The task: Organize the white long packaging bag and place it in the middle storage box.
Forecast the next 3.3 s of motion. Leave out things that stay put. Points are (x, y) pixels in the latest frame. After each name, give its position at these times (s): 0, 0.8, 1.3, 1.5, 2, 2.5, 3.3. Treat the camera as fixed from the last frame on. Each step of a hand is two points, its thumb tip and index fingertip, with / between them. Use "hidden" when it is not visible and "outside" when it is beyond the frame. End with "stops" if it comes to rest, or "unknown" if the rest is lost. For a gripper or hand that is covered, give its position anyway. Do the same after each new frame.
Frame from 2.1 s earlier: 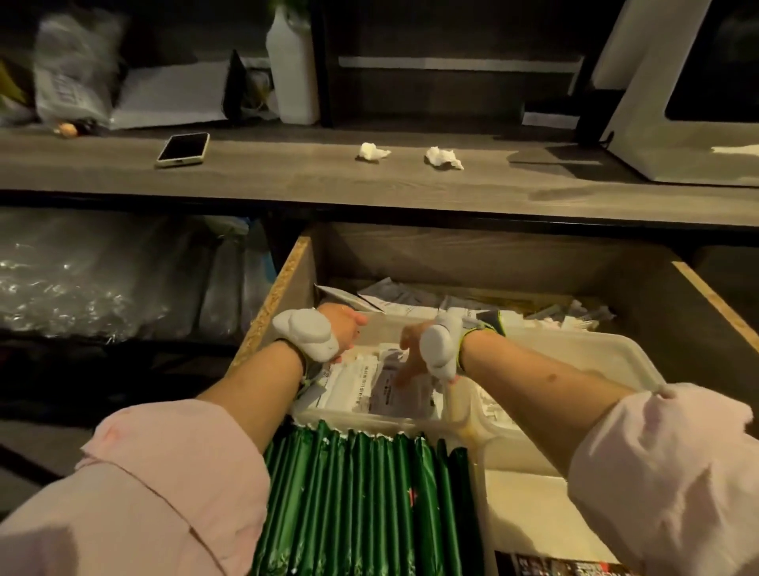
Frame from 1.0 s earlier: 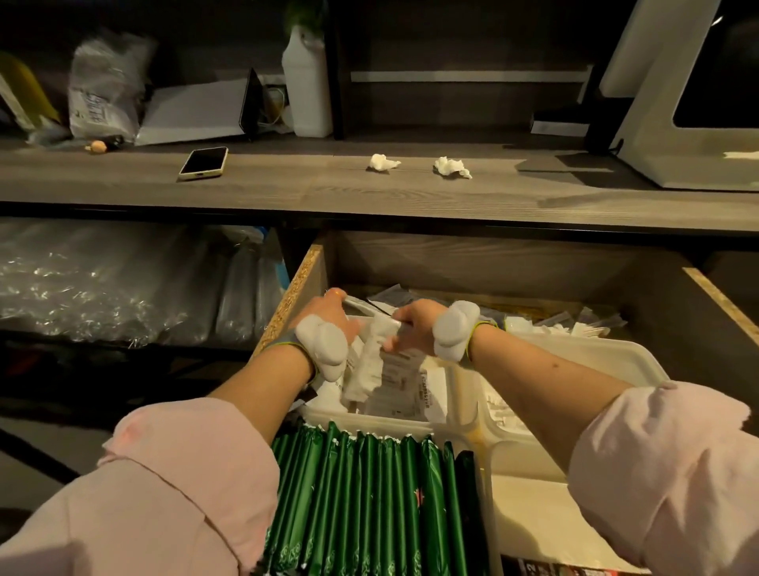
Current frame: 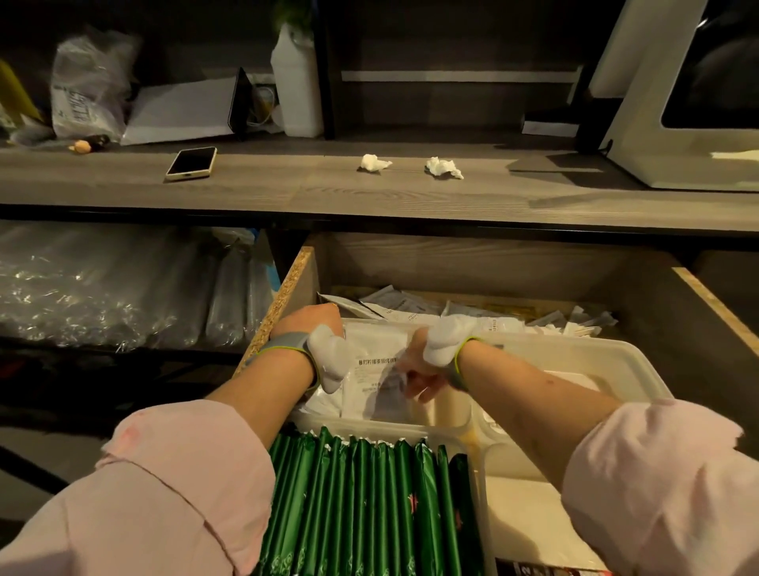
small white sachet: (350, 306) (347, 284) (396, 367) (398, 381) (408, 387) stops
small white sachet: hidden hidden hidden (403, 315) (389, 313) (376, 265) (386, 297)
small white sachet: hidden hidden hidden hidden hidden (464, 317) (461, 269)
left hand: (333, 333)/(332, 323) (344, 280)/(340, 300) (373, 354)/(373, 358) (380, 368)/(372, 384) (370, 316)/(383, 317) (388, 271)/(374, 272) (373, 285)/(371, 283)
right hand: (402, 377)/(404, 391) (359, 276)/(358, 291) (444, 296)/(445, 293) (458, 323)/(451, 316) (428, 321)/(439, 315) (406, 268)/(407, 270) (465, 246)/(465, 250)

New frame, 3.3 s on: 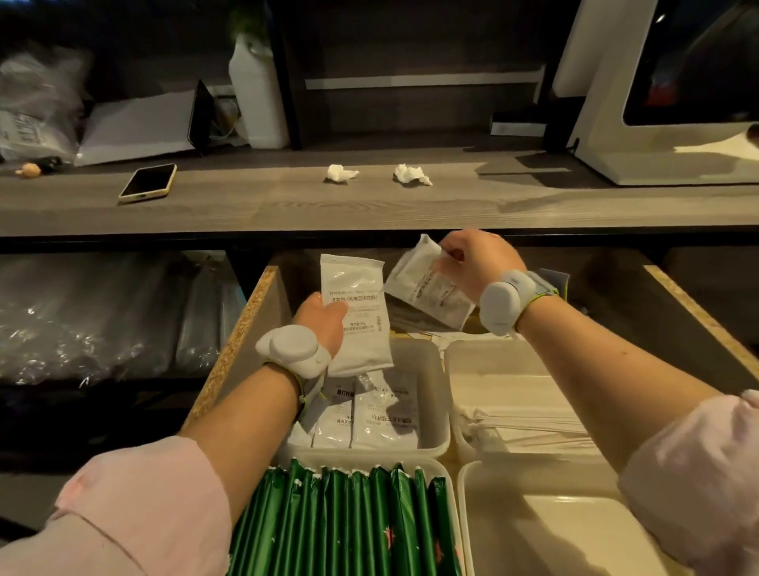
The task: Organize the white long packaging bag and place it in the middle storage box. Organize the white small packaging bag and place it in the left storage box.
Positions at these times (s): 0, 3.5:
translucent box of long white packets: (534, 400) (491, 329)
small white sachet: (356, 315) (355, 418)
small white sachet: (429, 283) (399, 418)
left hand: (341, 304)/(340, 301) (435, 262)/(415, 267)
right hand: (434, 258)/(434, 262) (576, 329)/(574, 330)

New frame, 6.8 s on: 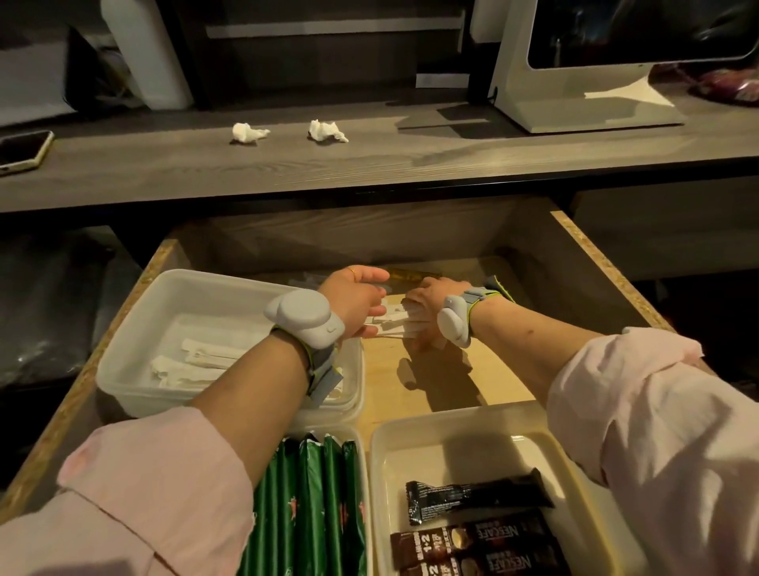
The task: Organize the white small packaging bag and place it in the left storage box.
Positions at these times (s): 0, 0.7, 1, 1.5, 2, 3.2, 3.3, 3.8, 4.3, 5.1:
thick bundle of long white packets: (403, 318) (444, 282) (454, 256) (447, 307) (431, 295) (281, 369) stops
thin bundle of long white packets: hidden hidden hidden hidden hidden (362, 301) (362, 301) (331, 288) (407, 323) (394, 270)
left hand: (374, 295)/(389, 274) (361, 243)/(352, 225) (398, 142)/(359, 104) (441, 251)/(457, 253) (430, 253)/(438, 256) (287, 272)/(310, 270) (307, 273)/(331, 266) (304, 298)/(320, 299) (300, 296)/(321, 301) (307, 284)/(322, 273)
right hand: (424, 330)/(408, 297) (419, 295)/(419, 292) (400, 278)/(411, 278) (394, 308)/(400, 294) (390, 314)/(399, 311) (367, 270)/(353, 266) (390, 284)/(386, 273) (336, 310)/(330, 282) (396, 321)/(390, 311) (393, 281)/(387, 275)

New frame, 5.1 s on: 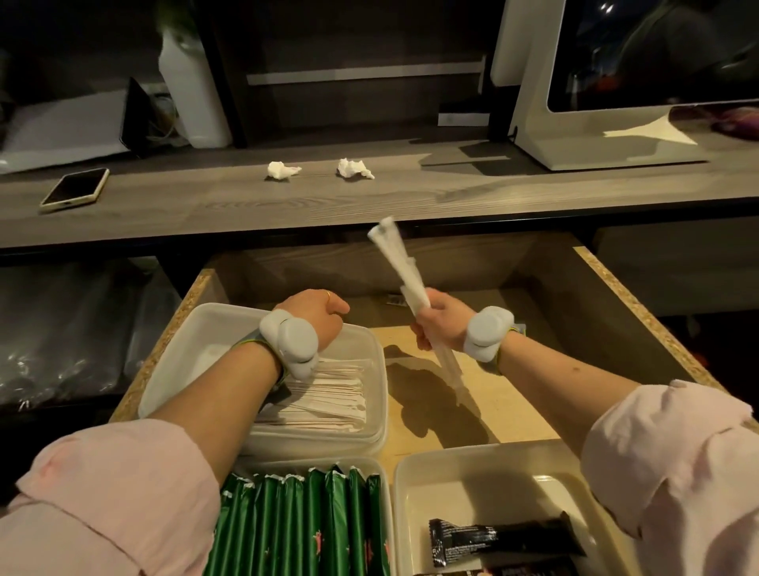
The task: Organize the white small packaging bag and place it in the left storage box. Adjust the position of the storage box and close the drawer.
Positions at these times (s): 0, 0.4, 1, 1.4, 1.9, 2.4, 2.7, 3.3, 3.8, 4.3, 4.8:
translucent box of long white packets: (267, 382) (267, 382) (267, 382) (267, 382) (267, 382) (267, 382) (267, 382) (267, 382) (267, 382) (272, 403) (265, 318)
thin bundle of long white packets: (417, 303) (437, 310) (435, 316) (431, 323) (277, 371) (316, 380) (316, 380) hidden hidden hidden hidden
yellow stick packet: (429, 304) (429, 304) (429, 304) (429, 304) (429, 304) (428, 323) (410, 329) (488, 544) stops
left hand: (334, 315)/(348, 305) (438, 265)/(438, 212) (419, 282)/(421, 249) (413, 290)/(420, 268) (285, 264)/(300, 258) (306, 313)/(323, 311) (335, 312)/(359, 305) (396, 385)/(413, 364) (327, 398)/(333, 371) (188, 377)/(184, 334) (172, 273)/(153, 291)
right hand: (416, 314)/(409, 307) (418, 334)/(414, 308) (401, 322)/(411, 329) (399, 331)/(408, 340) (274, 378)/(286, 348) (447, 332)/(442, 326) (429, 342)/(426, 336) (480, 488)/(467, 464) (446, 458)/(445, 455) (373, 391)/(380, 416) (367, 343)/(372, 357)

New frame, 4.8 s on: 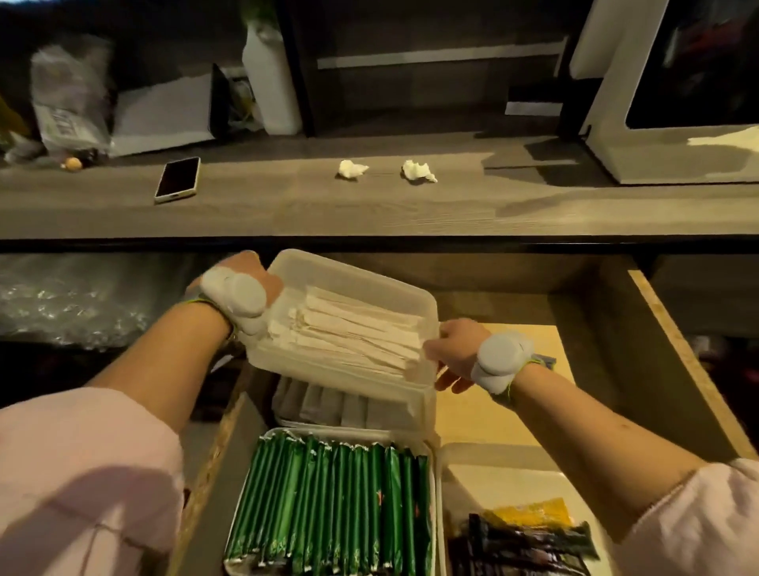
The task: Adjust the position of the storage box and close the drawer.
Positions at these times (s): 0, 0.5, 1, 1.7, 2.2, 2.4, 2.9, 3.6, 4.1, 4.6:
translucent box of long white packets: (347, 327) (527, 342) (516, 380) stops
yellow stick packet: hidden (372, 309) (372, 309) hidden hidden hidden (347, 272) (342, 205) (439, 255) (544, 246)
few long white packets: hidden (351, 332) (351, 332) (351, 332) (344, 330) (348, 330) (352, 332) (343, 300) (396, 377) (430, 436)
left hand: (273, 279)/(261, 296) (435, 358)/(439, 355) (436, 371)/(436, 369) (332, 334)/(347, 327) (326, 343)/(344, 330) (323, 341)/(340, 332) (324, 340)/(340, 330) (372, 285)/(370, 289) (427, 337)/(427, 341) (451, 414)/(470, 402)
right hand: (424, 347)/(428, 361) (641, 319)/(641, 331) (604, 380)/(611, 389) (374, 324)/(379, 314) (367, 316)/(367, 319) (370, 321)/(368, 318) (372, 318)/(369, 316) (362, 305)/(371, 305) (469, 373)/(466, 387) (515, 360)/(506, 357)

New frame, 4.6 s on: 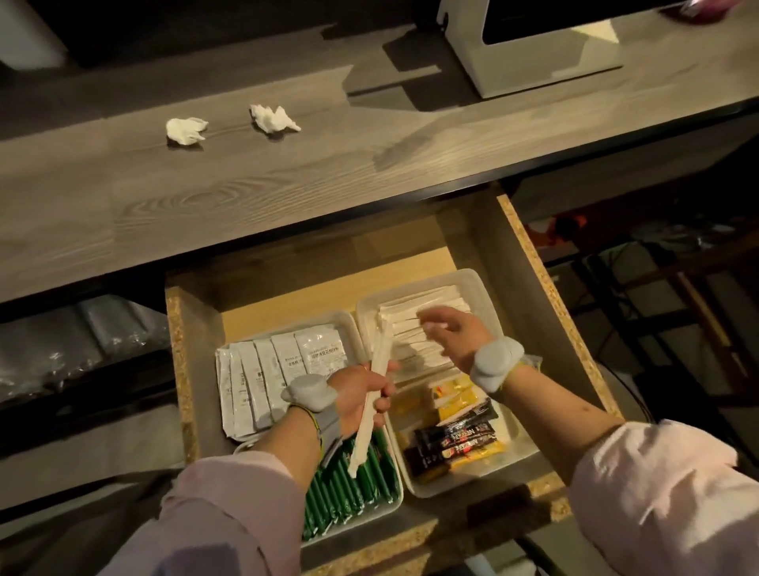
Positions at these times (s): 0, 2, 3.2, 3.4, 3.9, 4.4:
wooden drawer: (385, 374) (385, 374) (378, 316) (369, 281) (357, 242) hidden
few long white packets: (372, 398) (426, 356) hidden hidden hidden hidden
left hand: (385, 386)/(397, 371) (390, 360)/(389, 360) (379, 442)/(374, 420) (347, 400)/(350, 379) (313, 305)/(312, 324) (313, 265)/(317, 260)
right hand: (423, 323)/(416, 316) (439, 369)/(440, 372) (404, 414)/(406, 397) (394, 390)/(393, 369) (371, 289)/(360, 204) (359, 212)/(345, 167)

